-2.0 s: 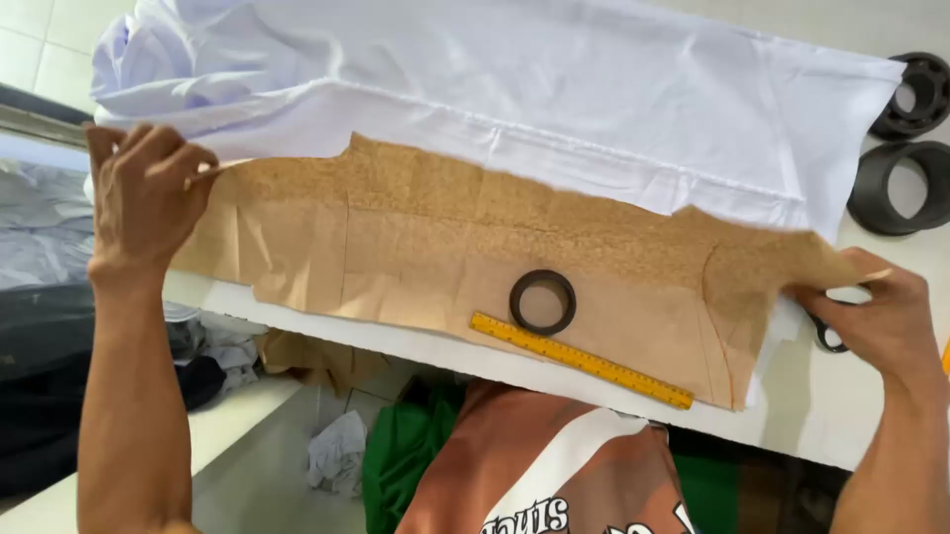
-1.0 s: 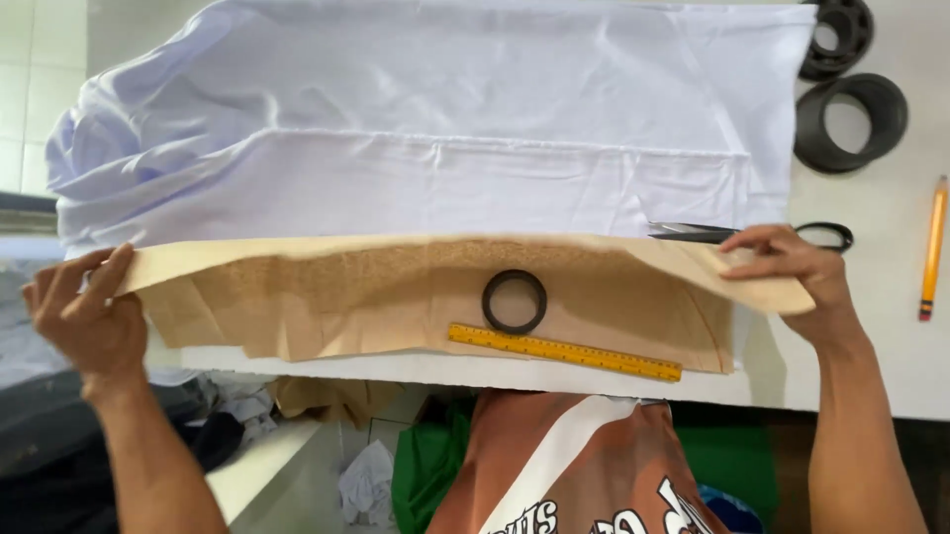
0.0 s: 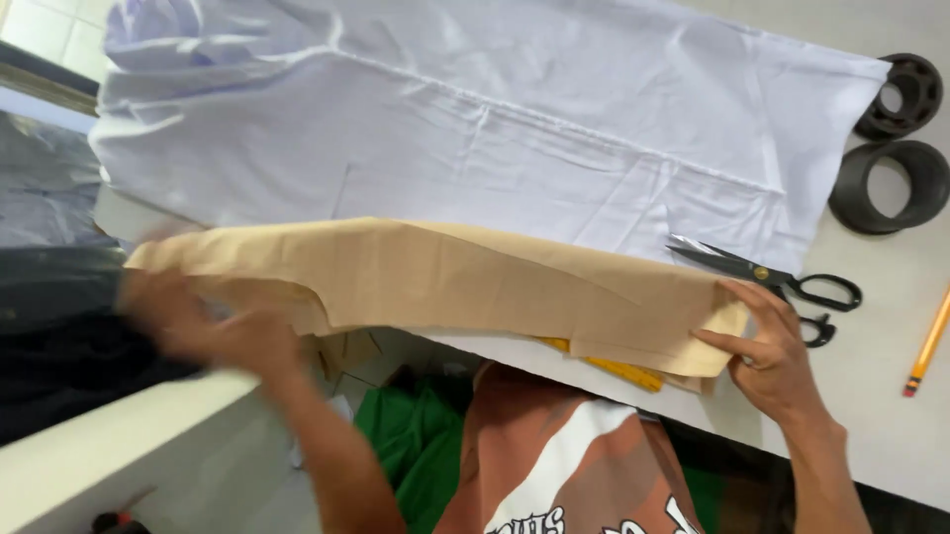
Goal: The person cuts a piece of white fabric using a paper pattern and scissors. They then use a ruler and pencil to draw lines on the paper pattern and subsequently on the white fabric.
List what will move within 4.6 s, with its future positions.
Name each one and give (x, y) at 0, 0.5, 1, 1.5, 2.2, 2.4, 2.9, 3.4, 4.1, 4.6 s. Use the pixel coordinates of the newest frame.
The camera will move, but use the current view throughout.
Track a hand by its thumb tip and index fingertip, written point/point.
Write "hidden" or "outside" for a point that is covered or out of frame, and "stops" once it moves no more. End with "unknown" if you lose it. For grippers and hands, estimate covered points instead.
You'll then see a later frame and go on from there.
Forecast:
black tailor's scissors: (767, 277) (767, 277) (759, 271) (771, 272) (770, 256) (776, 237) (784, 200) (781, 204) (775, 204) (770, 205)
left hand: (187, 273)/(183, 247) (553, 245)/(519, 231) (556, 253)/(514, 229) (566, 241)/(505, 240) (567, 250)/(509, 243) stops
right hand: (750, 341)/(697, 334) (773, 363)/(762, 331) (810, 329)/(809, 271) (841, 322)/(796, 275) (852, 290)/(792, 259) (856, 265)/(793, 237) (868, 212)/(801, 191) (868, 219)/(799, 192) (858, 223)/(790, 196) (857, 224)/(789, 195)

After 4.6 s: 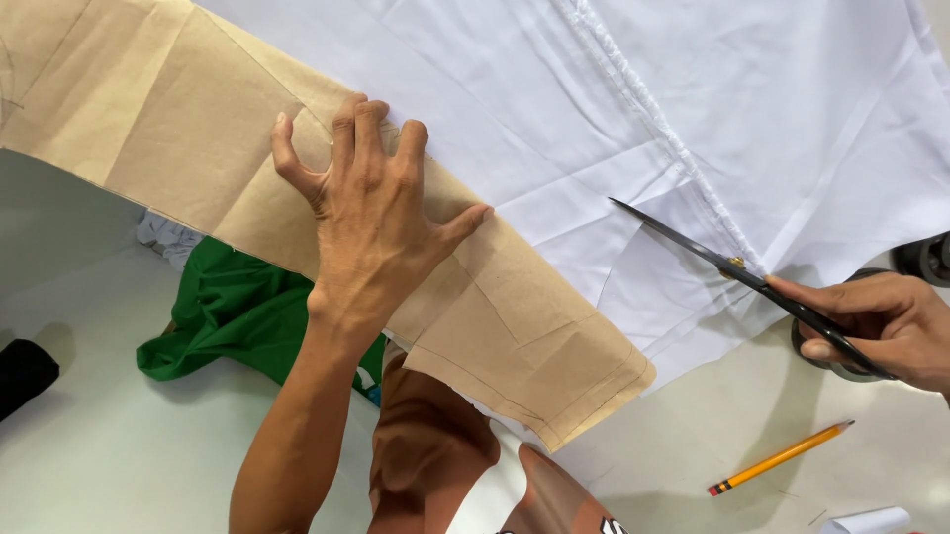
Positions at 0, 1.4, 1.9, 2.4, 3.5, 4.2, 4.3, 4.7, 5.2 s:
black tailor's scissors: (747, 279) (716, 265) (691, 257) (672, 250) (638, 225) (616, 211) (612, 209) (600, 198) (594, 191)
left hand: (491, 212)/(415, 157) (488, 213)/(416, 162) (488, 213)/(416, 162) (492, 211)/(416, 161) (503, 226)/(408, 162) (501, 233)/(408, 159) (498, 233)/(408, 161) (492, 234)/(406, 164) (488, 233)/(404, 162)
right hand: (808, 354)/(773, 279) (765, 340)/(739, 264) (737, 334)/(715, 263) (716, 329)/(697, 254) (676, 306)/(665, 234) (651, 289)/(637, 218) (650, 290)/(636, 218) (635, 279)/(625, 206) (631, 271)/(620, 200)

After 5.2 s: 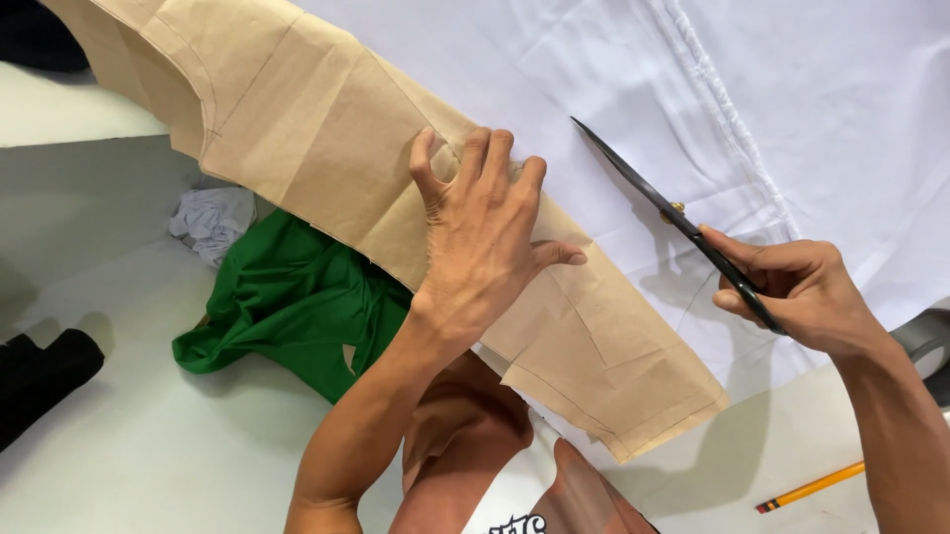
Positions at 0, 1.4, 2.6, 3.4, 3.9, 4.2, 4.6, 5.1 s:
brown paper pattern: (405, 205) (392, 192) (380, 174) stops
black tailor's scissors: (681, 223) (644, 190) (600, 153) (582, 127) (555, 104) (554, 99) (537, 84) (525, 66)
left hand: (590, 260)/(520, 191) (575, 255)/(520, 188) (565, 265)/(514, 173) (560, 266)/(518, 174) (554, 265)/(520, 180) stops
right hand: (717, 300)/(706, 232) (677, 269)/(668, 202) (630, 236)/(622, 167) (614, 212)/(606, 142) (586, 190)/(578, 120) (587, 185)/(579, 116) (571, 172)/(561, 100) (562, 150)/(547, 81)

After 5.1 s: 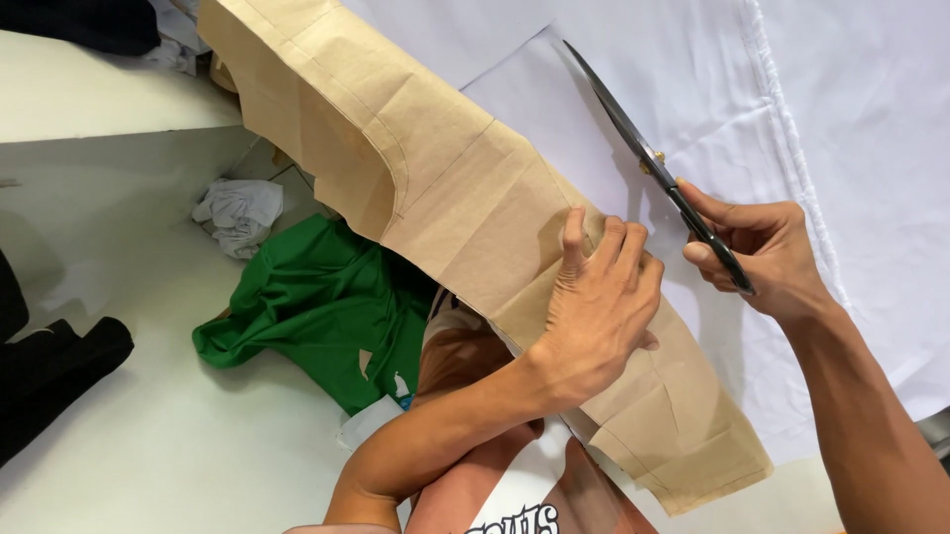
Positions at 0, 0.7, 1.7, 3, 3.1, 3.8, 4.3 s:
brown paper pattern: (497, 237) (497, 237) (501, 237) (521, 226) (520, 226) (529, 226) (530, 228)
black tailor's scissors: (661, 172) (650, 161) (648, 154) (683, 140) (680, 130) (691, 117) (701, 110)
right hand: (687, 252)/(676, 186) (677, 244)/(669, 176) (673, 236)/(666, 171) (728, 204)/(699, 149) (726, 199)/(693, 139) (743, 187)/(711, 125) (768, 177)/(718, 115)

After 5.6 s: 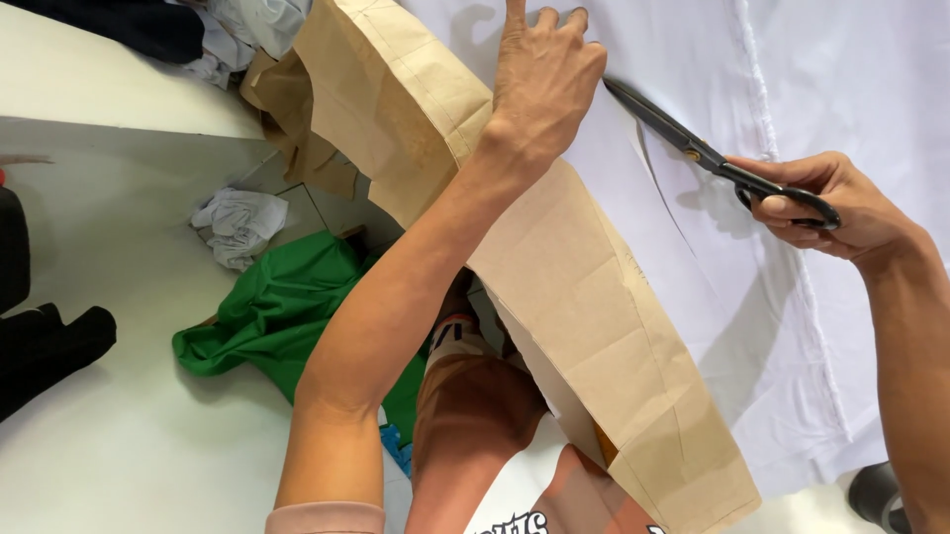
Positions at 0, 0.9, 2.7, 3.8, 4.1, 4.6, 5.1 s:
brown paper pattern: (549, 255) (549, 255) (549, 255) (549, 255) (598, 199) (602, 216) (661, 288)
black tailor's scissors: (712, 160) (716, 161) (928, 416) stops
yellow ruler: (606, 442) (606, 442) (606, 442) (562, 373) (589, 414) (722, 477) (732, 479)
right hand: (763, 209)/(726, 163) (764, 222)/(736, 166) outside (573, 395)/(596, 404) (616, 473)/(632, 473) (711, 518)/(725, 526) (730, 511)/(737, 519)

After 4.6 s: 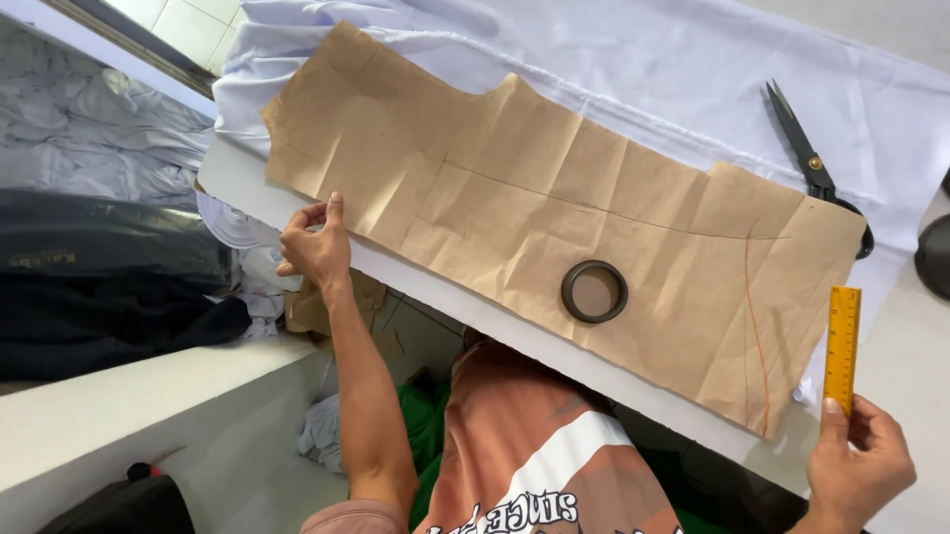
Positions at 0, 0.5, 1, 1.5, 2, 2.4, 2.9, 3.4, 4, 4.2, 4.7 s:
brown paper pattern: (557, 230) (623, 248) (676, 218) (673, 224) (661, 229) (654, 221) (670, 245) (662, 243) (555, 221) (550, 227) (538, 225)
yellow ruler: (840, 363) (848, 358) (839, 335) (828, 338) (826, 333) (814, 331) (833, 373) (816, 341) (804, 329) (799, 329) (750, 322)
left hand: (337, 194)/(335, 213) (500, 205)/(481, 219) (643, 276)/(635, 287) (648, 275)/(639, 287) (626, 259)/(621, 273) (640, 269)/(633, 279) (689, 321)/(675, 323) (673, 319)/(661, 323) (333, 183)/(332, 191) (299, 219)/(276, 217) (485, 272)/(478, 265)
right hand: (833, 400)/(851, 399) (840, 380)/(855, 384) (818, 372)/(836, 380) (821, 379)/(830, 383) (802, 367)/(829, 370) (790, 363)/(823, 366) (791, 367)/(820, 367) (793, 371)/(825, 369) (787, 364)/(825, 352) (774, 360)/(815, 341) (724, 339)/(749, 311)

